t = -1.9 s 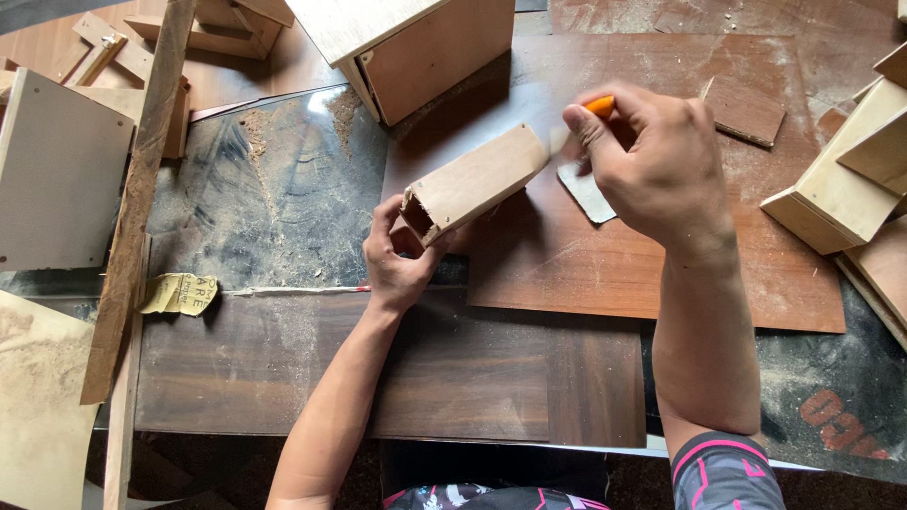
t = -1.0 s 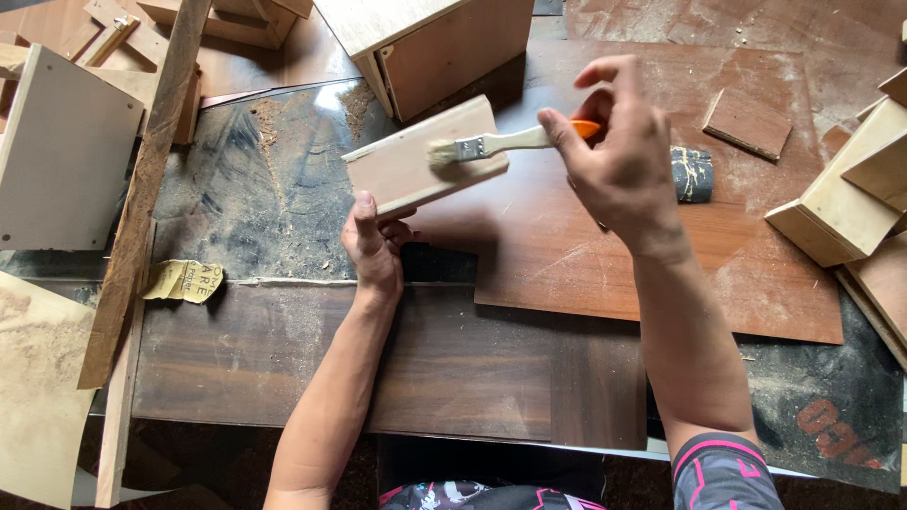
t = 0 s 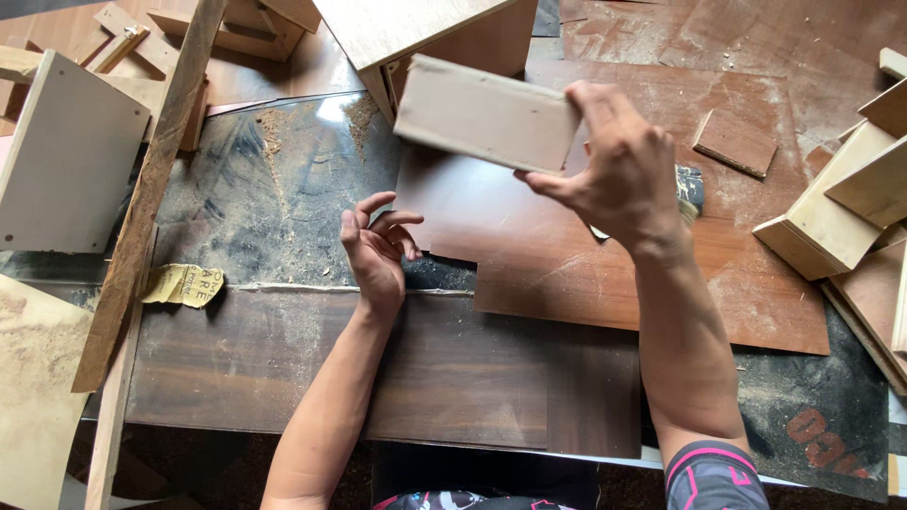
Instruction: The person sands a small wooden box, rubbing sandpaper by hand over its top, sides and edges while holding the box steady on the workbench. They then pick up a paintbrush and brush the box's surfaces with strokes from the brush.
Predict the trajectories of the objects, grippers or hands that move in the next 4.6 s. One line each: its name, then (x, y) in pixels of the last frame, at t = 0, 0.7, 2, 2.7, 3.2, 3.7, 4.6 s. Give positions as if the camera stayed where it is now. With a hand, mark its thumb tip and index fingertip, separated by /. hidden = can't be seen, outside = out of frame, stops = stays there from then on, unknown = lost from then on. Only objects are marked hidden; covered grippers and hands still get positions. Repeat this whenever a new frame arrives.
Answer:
small wooden box: (486, 116) (491, 159) (497, 163) (504, 165) (508, 166) (501, 153) (482, 200)
left hand: (338, 206)/(392, 188) (422, 204)/(418, 176) (432, 221)/(417, 180) (446, 236)/(417, 181) (447, 241)/(418, 183) (431, 233)/(412, 177) (421, 255)/(376, 164)
right hand: (521, 173)/(567, 98) (540, 203)/(554, 110) (550, 194)/(569, 118) (565, 174)/(577, 124) (568, 176)/(580, 127) (559, 184)/(574, 95) (533, 220)/(537, 115)

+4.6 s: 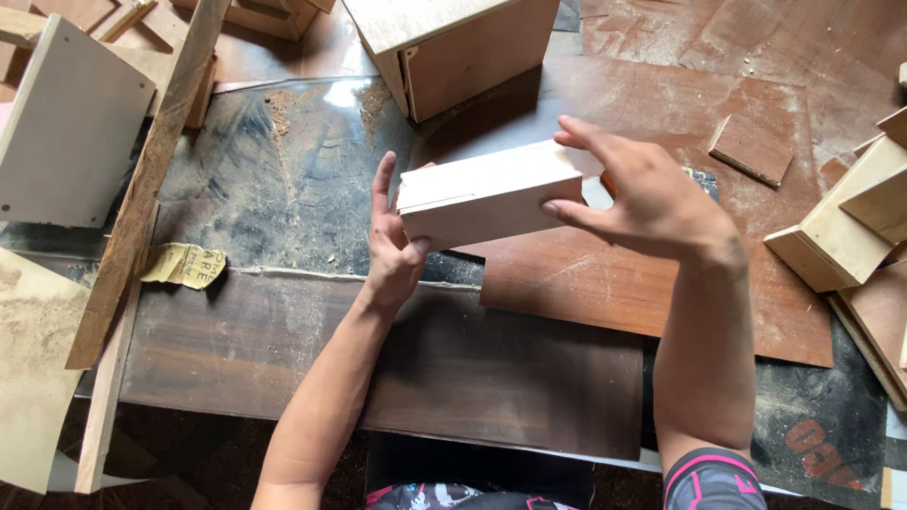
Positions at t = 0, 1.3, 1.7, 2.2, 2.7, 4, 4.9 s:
small wooden box: (492, 195) (506, 202) (499, 186) (481, 187) (474, 183) (521, 213) (521, 218)
pale folded sandpaper piece: (597, 193) (597, 193) (597, 193) (622, 206) (649, 128) (548, 243) (601, 216)
left hand: (427, 248)/(385, 153) (445, 236)/(446, 168) (465, 249)/(432, 168) (450, 248)/(417, 183) (455, 241)/(414, 181) (494, 270)/(463, 209) (497, 276)/(467, 217)
right hand: (543, 218)/(553, 112) (566, 233)/(566, 129) (574, 189)/(606, 135) (571, 209)/(612, 180) (591, 153)/(593, 155) (510, 270)/(506, 239) (551, 247)/(552, 216)

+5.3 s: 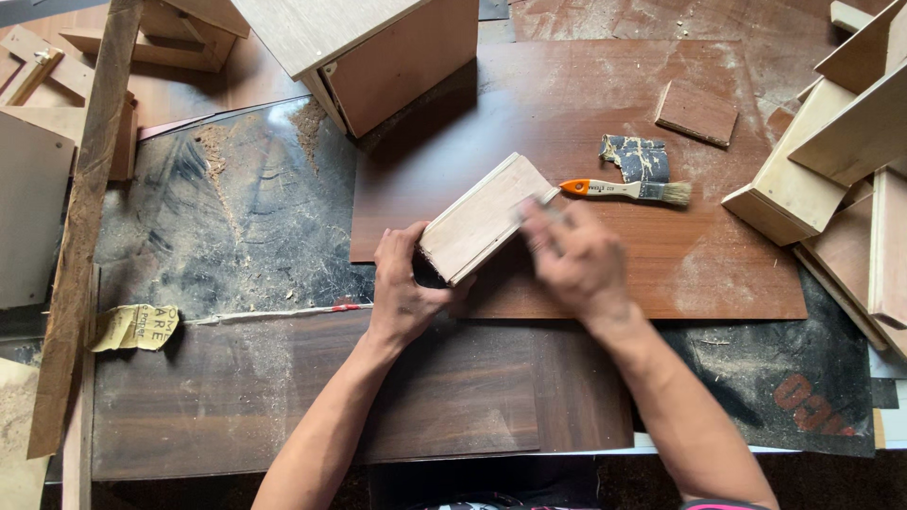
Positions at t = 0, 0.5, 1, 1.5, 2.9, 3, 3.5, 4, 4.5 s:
pale folded sandpaper piece: (536, 207) (501, 235) (500, 224) (449, 288) (563, 187) (529, 206) (506, 226) (541, 197) (531, 210)
right hand: (519, 230)/(515, 205) (491, 263)/(483, 226) (499, 248)/(489, 218) (448, 312)/(434, 285) (550, 201)/(543, 182) (529, 223)/(516, 203) (513, 231)/(506, 205) (528, 222)/(519, 200) (535, 217)/(529, 199)

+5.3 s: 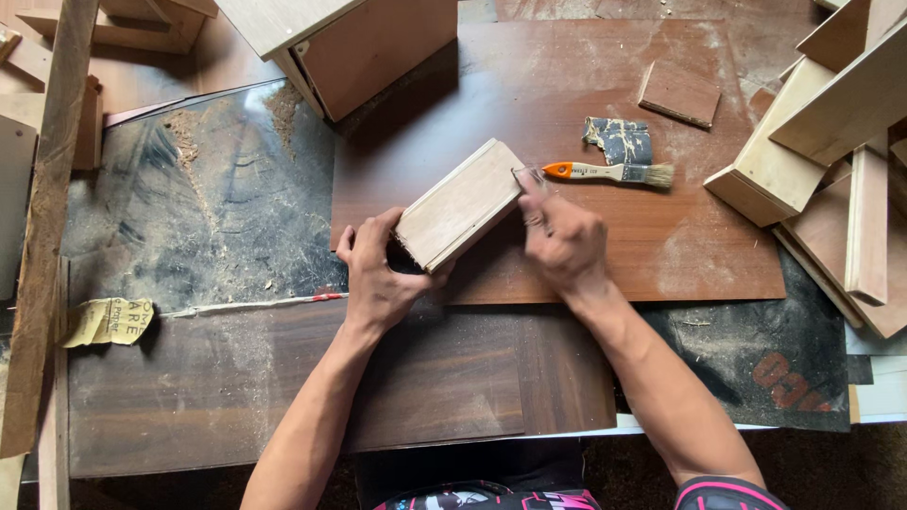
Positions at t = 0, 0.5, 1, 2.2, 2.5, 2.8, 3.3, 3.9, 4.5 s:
pale folded sandpaper piece: (527, 180) (484, 212) (437, 257) (501, 199) (507, 191) (454, 235) (465, 223) (526, 172) (474, 220)
right hand: (507, 207)/(502, 192) (486, 233)/(476, 214) (454, 261)/(442, 241) (496, 209)/(483, 197) (492, 212)/(481, 203) (470, 242)/(461, 223) (471, 236)/(459, 228) (506, 197)/(502, 192) (480, 233)/(460, 203)

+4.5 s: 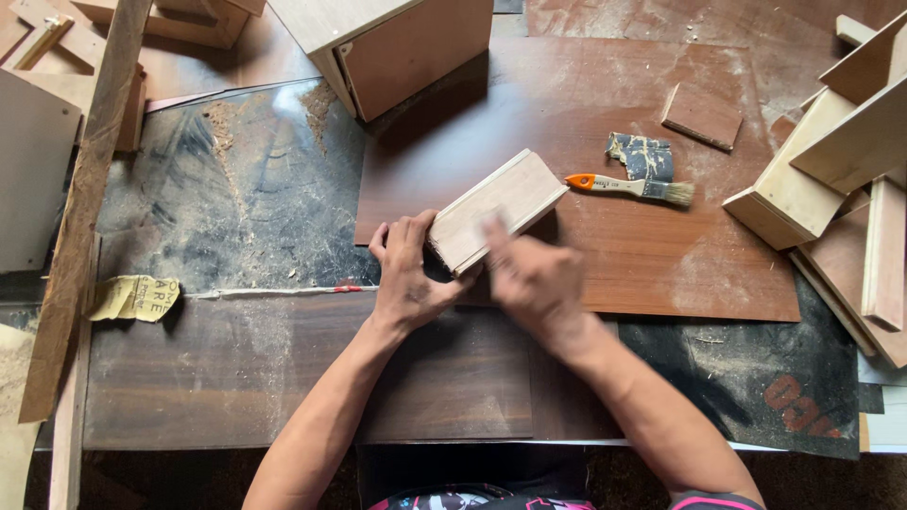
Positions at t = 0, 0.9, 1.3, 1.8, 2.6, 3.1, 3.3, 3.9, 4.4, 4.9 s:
small wooden box: (496, 211) (501, 214) (497, 216) (496, 215) (493, 214) (498, 213) (508, 216) stops
pale folded sandpaper piece: (493, 225) (511, 214) (558, 177) (544, 190) (525, 201) (527, 194) (475, 242) (472, 239) (467, 251) (490, 219)
left hand: (473, 277)/(435, 215) (480, 276)/(442, 217) (481, 277)/(441, 217) (477, 275)/(439, 216) (475, 279)/(435, 217) (475, 280)/(440, 218) (470, 284)/(446, 218) (481, 292)/(448, 222) (487, 295)/(449, 221) (479, 284)/(448, 219)
right hand: (498, 239)/(481, 208) (512, 221)/(501, 194) (552, 177)/(551, 167) (536, 199)/(531, 185) (528, 210)/(515, 209) (521, 201)/(516, 196) (478, 240)/(471, 237) (470, 259)/(463, 243) (473, 284)/(467, 260) (480, 276)/(478, 217)

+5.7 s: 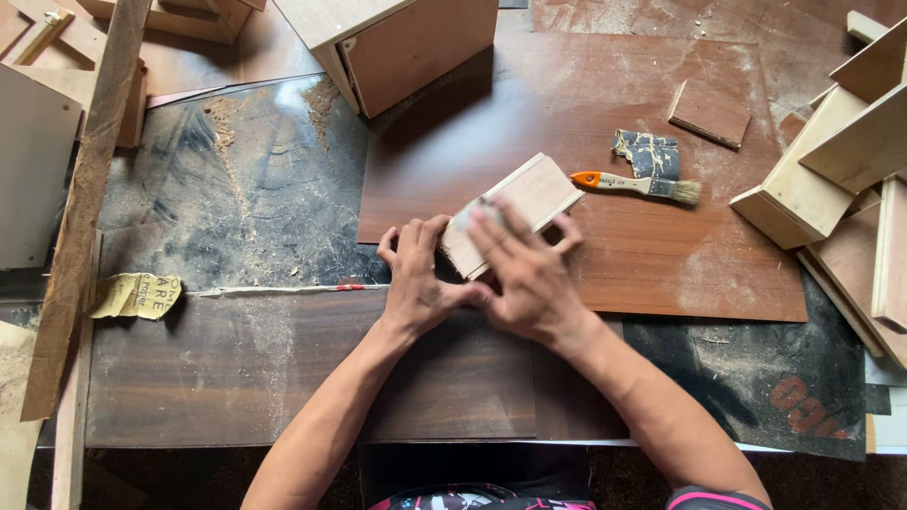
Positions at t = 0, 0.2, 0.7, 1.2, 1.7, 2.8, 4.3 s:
pale folded sandpaper piece: (482, 215) (522, 183) (529, 176) (540, 170) (538, 171) (483, 208) (495, 212)
left hand: (494, 300)/(449, 221) (489, 280)/(449, 219) (486, 283)/(449, 218) (487, 279)/(448, 219) (485, 281)/(446, 222) (489, 283)/(444, 223) (472, 275)/(444, 219)
right hand: (472, 280)/(472, 218) (499, 238)/(509, 188) (504, 220)/(507, 184) (517, 212)/(528, 169) (510, 218)/(526, 174) (470, 281)/(478, 214) (461, 296)/(487, 212)

